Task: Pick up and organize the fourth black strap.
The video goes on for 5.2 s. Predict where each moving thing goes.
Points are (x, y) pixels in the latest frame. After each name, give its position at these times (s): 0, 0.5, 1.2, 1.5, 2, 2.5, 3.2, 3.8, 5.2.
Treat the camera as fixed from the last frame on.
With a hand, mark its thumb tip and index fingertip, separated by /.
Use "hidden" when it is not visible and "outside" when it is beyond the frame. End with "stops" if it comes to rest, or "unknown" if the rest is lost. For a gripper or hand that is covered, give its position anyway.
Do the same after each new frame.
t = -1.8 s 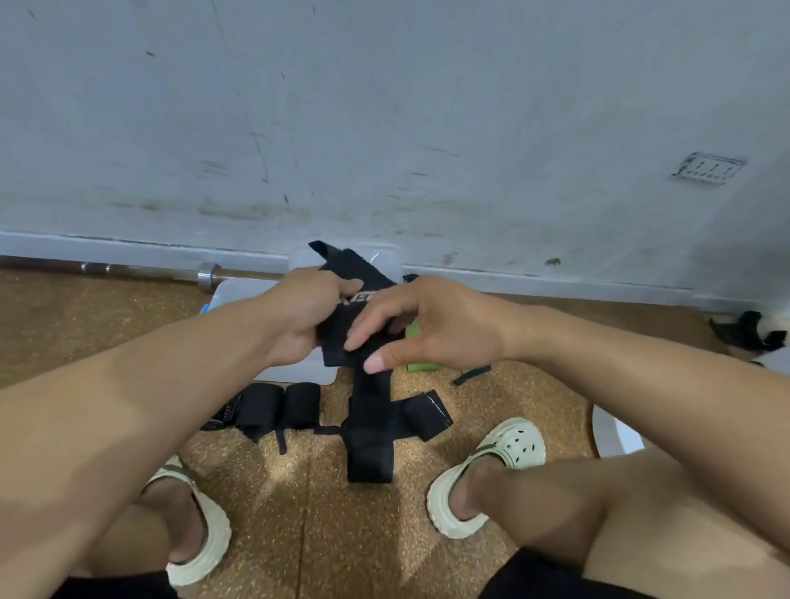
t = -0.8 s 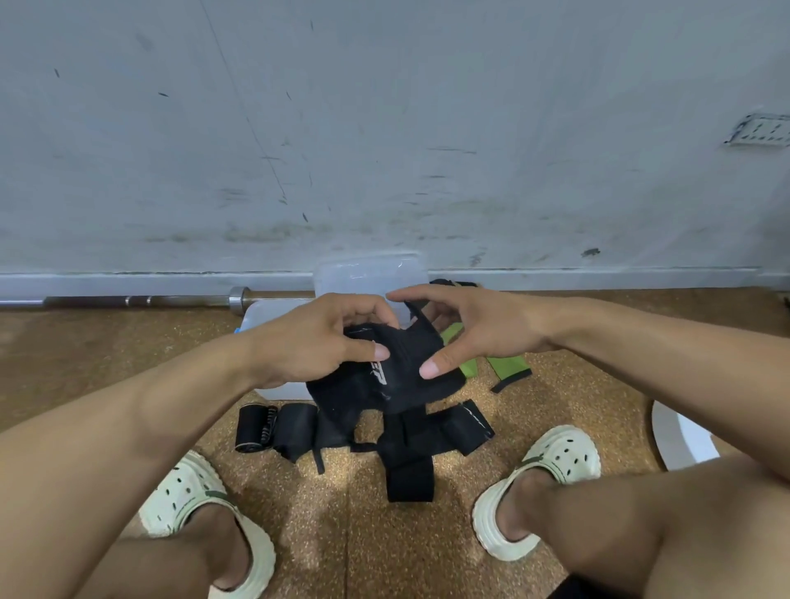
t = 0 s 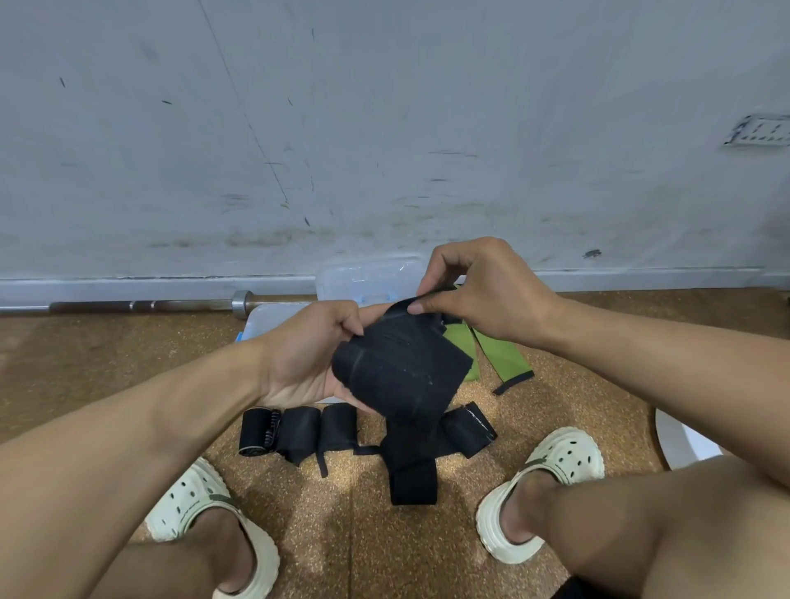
black XTEP wrist strap with grey velcro tab: (402, 364) (397, 337) (399, 370) (388, 395) (364, 414) (356, 397) (348, 361) (355, 364) (374, 359)
black XTEP wrist strap: (449, 433) (449, 433) (449, 433) (449, 433) (438, 433) (439, 409) (384, 460) (405, 361) (356, 249)
left hand: (363, 337)/(423, 322) (363, 368)/(370, 397) (399, 315)/(407, 319) (408, 342)/(389, 338) (382, 360)/(371, 327) (371, 338)/(360, 356) (353, 289)/(342, 314) (396, 334)/(393, 302) (393, 293)/(392, 292)
right hand: (413, 310)/(427, 299) (437, 248)/(449, 245) (417, 265)/(408, 261) (450, 373)/(447, 360) (470, 450)/(454, 412) (461, 389)/(474, 378) (444, 406)/(411, 379) (421, 310)/(411, 250) (382, 274)/(395, 273)

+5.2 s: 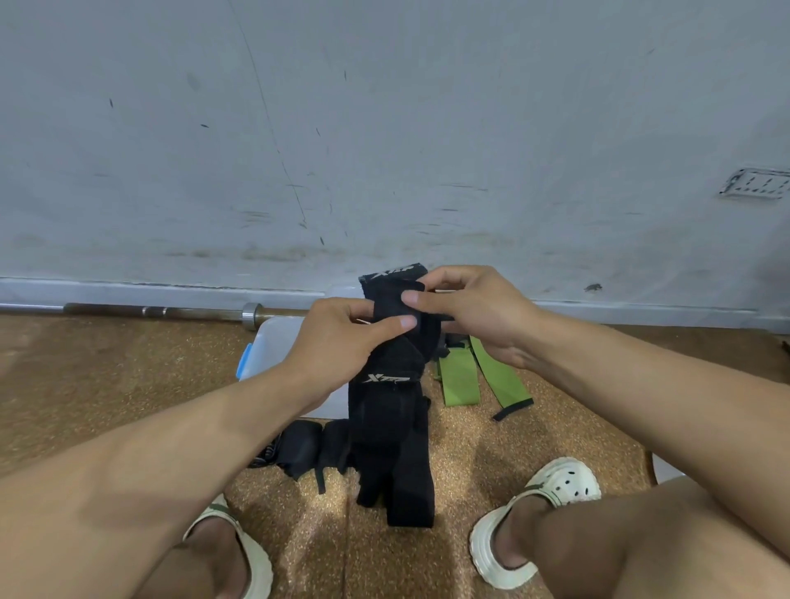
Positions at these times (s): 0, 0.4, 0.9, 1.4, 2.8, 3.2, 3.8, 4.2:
black XTEP wrist strap with grey velcro tab: (389, 377) (376, 340) (450, 408) (431, 385) (440, 403) (450, 401) (419, 396) (415, 380)
black XTEP wrist strap: (397, 279) (347, 403) (357, 324) (386, 317) (380, 335) (360, 344) (363, 322) (359, 325)
left hand: (410, 315)/(408, 315) (340, 293)/(325, 257) (314, 279)/(278, 224) (380, 305)/(332, 259) (382, 305)/(332, 261) (353, 311)/(299, 265) (357, 295)/(331, 257) (347, 309)/(344, 273)
right hand: (400, 297)/(412, 297) (409, 283)/(423, 286) (405, 308)/(404, 304) (417, 257)/(412, 262) (396, 285)/(416, 292) (433, 312)/(418, 298) (400, 328)/(402, 325) (412, 295)/(406, 296)

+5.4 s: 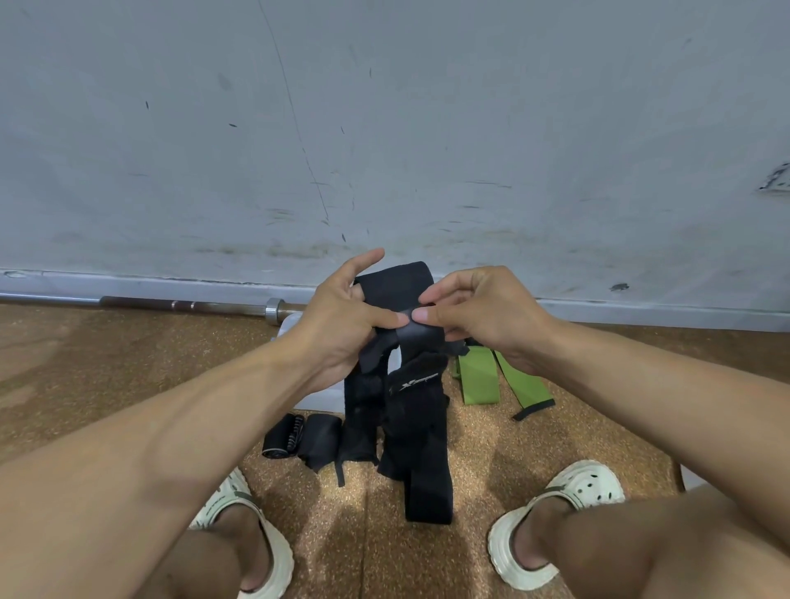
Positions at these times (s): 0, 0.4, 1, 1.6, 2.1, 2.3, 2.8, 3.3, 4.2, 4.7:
black XTEP wrist strap with grey velcro tab: (416, 389) (412, 391) (418, 450) (408, 486) (391, 521) (382, 505) (355, 494) stops
black XTEP wrist strap: (390, 300) (400, 293) (379, 334) (355, 324) (348, 348) (355, 338) (362, 313) (404, 344) (401, 342) (418, 308)
left hand: (405, 324)/(387, 254) (405, 325)/(385, 250) (357, 268)/(289, 242) (303, 252)/(226, 235) (282, 270)/(209, 248) (286, 255)/(213, 245) (372, 267)/(283, 202) (412, 323)/(353, 222) (395, 323)/(366, 220) (431, 304)/(417, 271)
right hand: (411, 317)/(423, 304) (414, 314)/(411, 322) (413, 392)/(444, 397) (430, 433)/(424, 434) (426, 460)/(413, 446) (427, 444)/(415, 430) (441, 358)/(428, 347) (429, 283)/(434, 254) (426, 303)/(426, 260) (435, 286)/(431, 262)

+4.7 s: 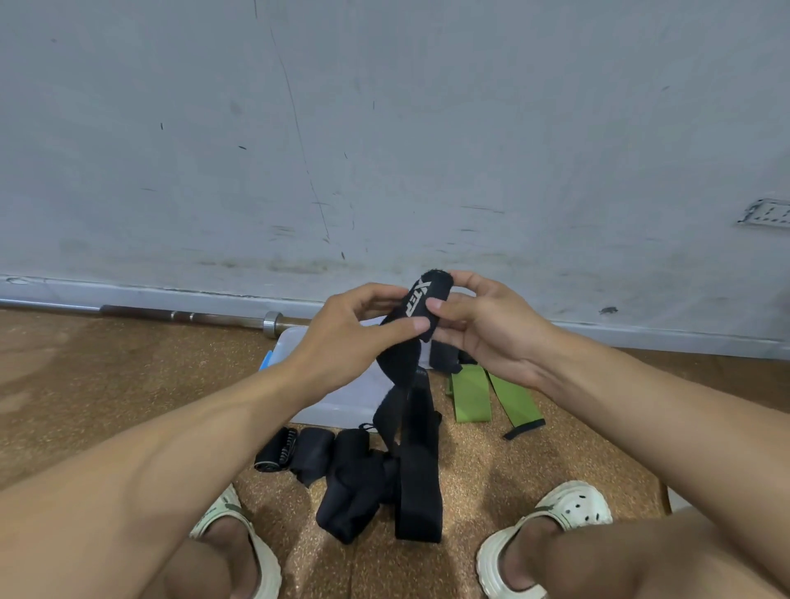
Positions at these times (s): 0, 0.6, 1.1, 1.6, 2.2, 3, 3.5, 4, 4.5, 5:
black XTEP wrist strap: (411, 327) (411, 353) (420, 350) (408, 348) (403, 349) (407, 351) (402, 337) (408, 351) (394, 325) (377, 313)
left hand: (423, 324)/(412, 292) (400, 328)/(404, 276) (407, 285)/(423, 298) (405, 308)/(401, 270) (399, 297)/(409, 291) (405, 288)/(430, 309) (408, 309)/(412, 291) (407, 289)/(425, 302) (400, 318)/(396, 325) (395, 324)/(364, 315)
right hand: (428, 307)/(425, 284) (420, 324)/(417, 288) (424, 308)/(425, 283) (431, 318)/(420, 288) (422, 323)/(416, 283) (421, 322)/(418, 287) (421, 321)/(411, 287) (417, 324)/(413, 282) (408, 323)/(420, 307) (374, 314)/(387, 323)

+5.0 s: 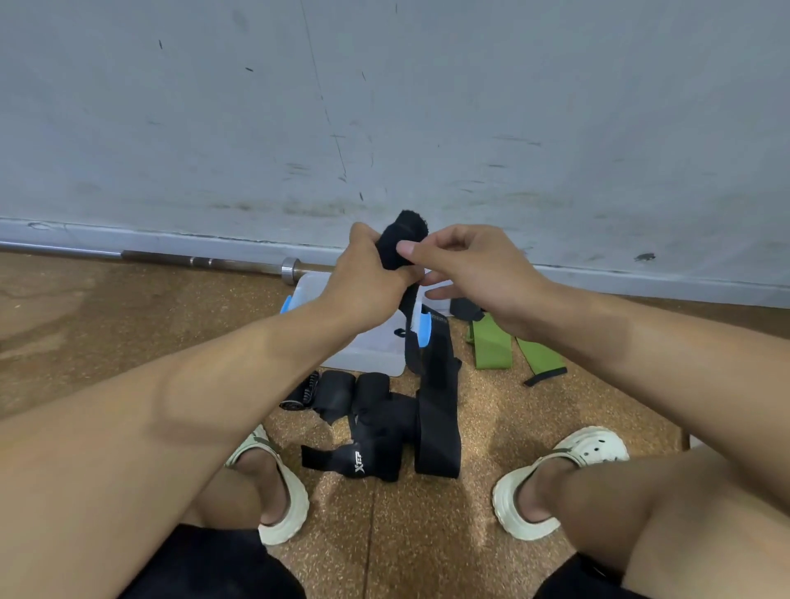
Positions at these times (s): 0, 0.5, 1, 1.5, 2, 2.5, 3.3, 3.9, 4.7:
black XTEP wrist strap with grey velcro tab: (373, 445) (373, 445) (373, 445) (373, 445) (365, 447) (424, 336) (425, 314) (445, 321) (430, 315)
black XTEP wrist strap: (402, 247) (412, 271) (356, 290) (297, 300) (291, 279) (364, 271) (390, 238) (409, 255) (405, 264)
left hand: (422, 259)/(388, 250) (409, 268)/(388, 252) (371, 284)/(348, 268) (303, 296)/(276, 277) (290, 258)/(266, 249) (376, 262)/(358, 230) (417, 251)/(409, 224) (436, 253)/(436, 244) (400, 234)/(411, 248)
right hand: (401, 247)/(413, 258) (428, 265)/(414, 256) (386, 267)/(401, 275) (339, 457)/(333, 432) (324, 446)/(356, 442) (423, 246)/(413, 280) (422, 220)/(434, 249) (433, 230)/(437, 224) (426, 297)/(408, 235)

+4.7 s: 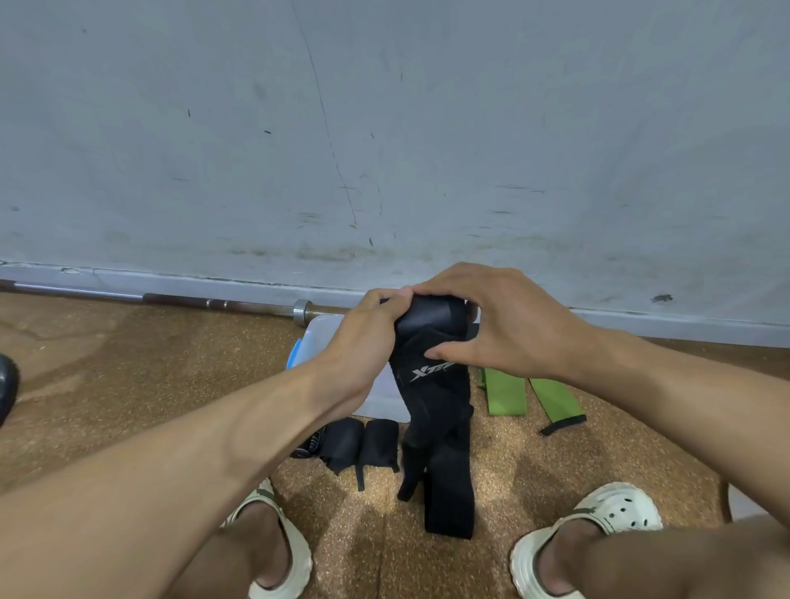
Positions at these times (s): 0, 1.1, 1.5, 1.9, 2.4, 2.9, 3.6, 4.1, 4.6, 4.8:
black XTEP wrist strap with grey velcro tab: (432, 371) (433, 342) (424, 337) (429, 347) (417, 324) (429, 335) (432, 340) (419, 312) (412, 314) (420, 328)
left hand: (403, 289)/(414, 301) (437, 338)/(422, 303) (421, 299)/(411, 343) (444, 364)/(432, 284) (432, 312)/(412, 295) (423, 284)/(443, 300) (412, 304)/(448, 303) (420, 291)/(421, 295) (425, 307)/(414, 293) (434, 339)/(409, 292)
right hand: (428, 354)/(410, 291) (435, 341)/(425, 282) (428, 358)/(419, 290) (435, 312)/(426, 303) (426, 349)/(424, 264) (412, 377)/(410, 250) (435, 382)/(402, 300) (426, 337)/(410, 266) (414, 326)/(403, 266) (422, 344)/(405, 284)

